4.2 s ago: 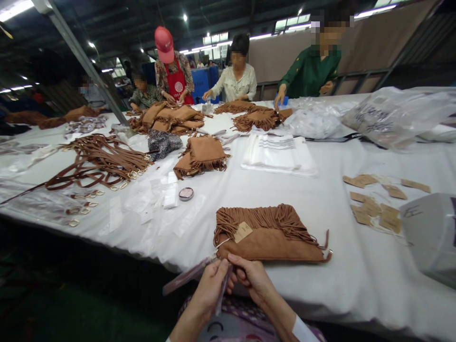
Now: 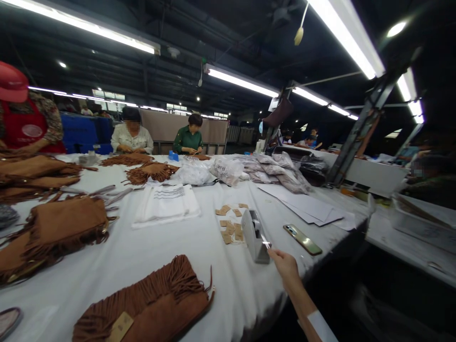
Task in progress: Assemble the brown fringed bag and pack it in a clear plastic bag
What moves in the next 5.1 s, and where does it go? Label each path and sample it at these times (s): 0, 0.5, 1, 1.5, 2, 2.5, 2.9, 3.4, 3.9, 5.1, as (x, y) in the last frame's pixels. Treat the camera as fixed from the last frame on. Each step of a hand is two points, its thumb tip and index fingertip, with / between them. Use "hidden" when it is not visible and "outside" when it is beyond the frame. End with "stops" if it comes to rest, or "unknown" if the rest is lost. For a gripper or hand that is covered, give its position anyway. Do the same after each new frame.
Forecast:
piece of clear tape: (266, 244) (265, 273) outside outside outside hidden hidden hidden hidden hidden
right hand: (269, 248)/(267, 253) (262, 267)/(261, 273) outside outside outside outside outside outside outside outside/(126, 323)

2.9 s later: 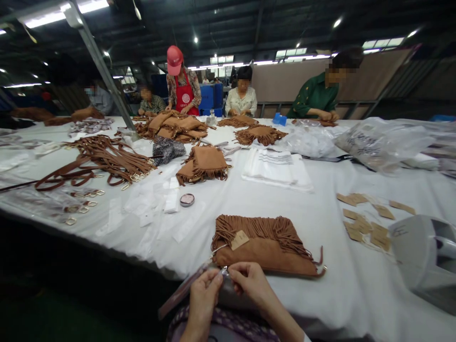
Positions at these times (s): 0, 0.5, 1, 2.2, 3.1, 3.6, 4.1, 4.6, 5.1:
plastic-wrapped wrist strap: (182, 292) (187, 296) (223, 287) (220, 295) (194, 260) (196, 255) (183, 269) (188, 276) (185, 292)
left hand: (224, 274)/(223, 275) (220, 276)/(224, 274) (226, 268)/(224, 270) (218, 255)/(216, 260) (191, 266)/(195, 253) (190, 260)/(194, 254) (188, 269)/(189, 270) (199, 269)/(199, 261) (202, 254)/(203, 254)
right hand: (229, 272)/(230, 278) (229, 266)/(236, 267) (236, 268)/(238, 260) (251, 259)/(250, 247) (297, 269)/(288, 255) (305, 280)/(297, 265) (302, 277)/(299, 260) (299, 275)/(297, 257) (299, 275)/(295, 256)

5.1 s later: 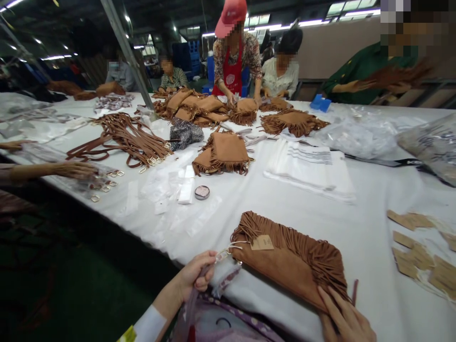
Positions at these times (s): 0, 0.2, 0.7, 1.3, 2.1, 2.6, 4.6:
brown fringed bag: (289, 260) (291, 261) (290, 256) (291, 255) (301, 258) stops
plastic-wrapped wrist strap: (195, 294) (202, 294) (200, 313) (201, 324) (197, 329) (198, 305) (207, 288)
left hand: (215, 258)/(216, 257) (220, 262)/(219, 260) (223, 278)/(225, 283) (221, 279)/(225, 288) (212, 307)/(215, 314) (198, 308)/(204, 312) (197, 288)/(203, 301)
right hand: (325, 306)/(327, 287) (325, 307)/(326, 286) (331, 293)/(328, 271) (329, 293)/(327, 275) (228, 274)/(223, 271) (238, 276)/(232, 266) (239, 250)/(234, 252)

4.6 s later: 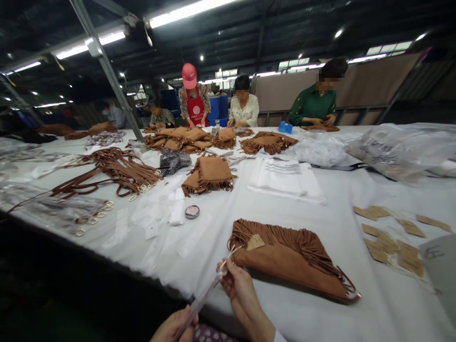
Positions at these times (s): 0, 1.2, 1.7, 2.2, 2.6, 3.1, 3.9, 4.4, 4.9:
plastic-wrapped wrist strap: (199, 303) (189, 302) (202, 302) (191, 273) (194, 250) (252, 288) (210, 291) (198, 320) (196, 314)
left hand: (189, 304)/(197, 321) (176, 326)/(177, 341) unknown
right hand: (228, 257)/(225, 262) (225, 257)/(224, 262) (227, 258)/(227, 264) (229, 256)/(228, 261) (234, 251)/(235, 243) (240, 259)/(237, 248) (227, 257)/(228, 257) (224, 255)/(224, 259) (223, 255)/(222, 258)

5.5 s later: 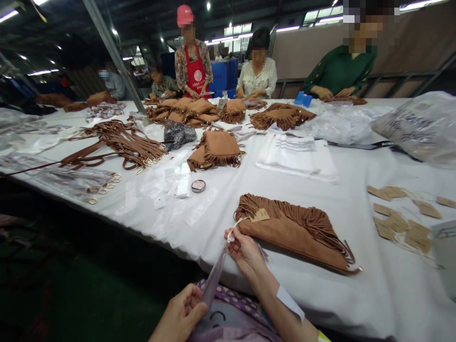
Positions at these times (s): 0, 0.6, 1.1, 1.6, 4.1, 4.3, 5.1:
brown fringed bag: (292, 232) (292, 232) (292, 232) (292, 232) hidden (297, 228) (313, 218)
plastic-wrapped wrist strap: (214, 276) (212, 277) (221, 276) (232, 279) (250, 243) (248, 241) (240, 174)
left hand: (208, 298)/(205, 303) (204, 305)/(208, 279) unknown
right hand: (232, 225)/(231, 230) (233, 226)/(232, 229) (232, 224)/(232, 230) (234, 222)/(233, 228) (250, 272)/(246, 280) (244, 287)/(234, 283) unknown

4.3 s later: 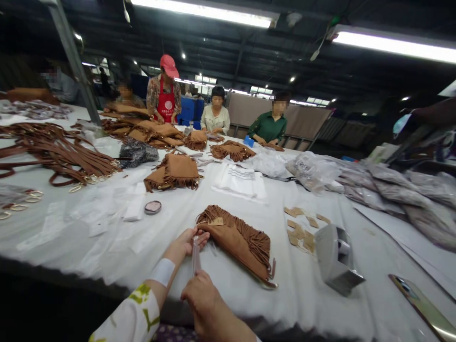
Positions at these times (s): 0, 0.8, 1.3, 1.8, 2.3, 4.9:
brown fringed bag: (237, 241) (246, 229) (248, 222) (243, 218) (236, 213) (227, 197)
plastic-wrapped wrist strap: (196, 258) (194, 195) (204, 191) (195, 180) (199, 188) (196, 194)
left hand: (199, 229)/(203, 232) (200, 200)/(203, 199) (205, 197)/(210, 196) (212, 193)/(210, 194) (208, 195)/(206, 200) (192, 196)/(188, 203)

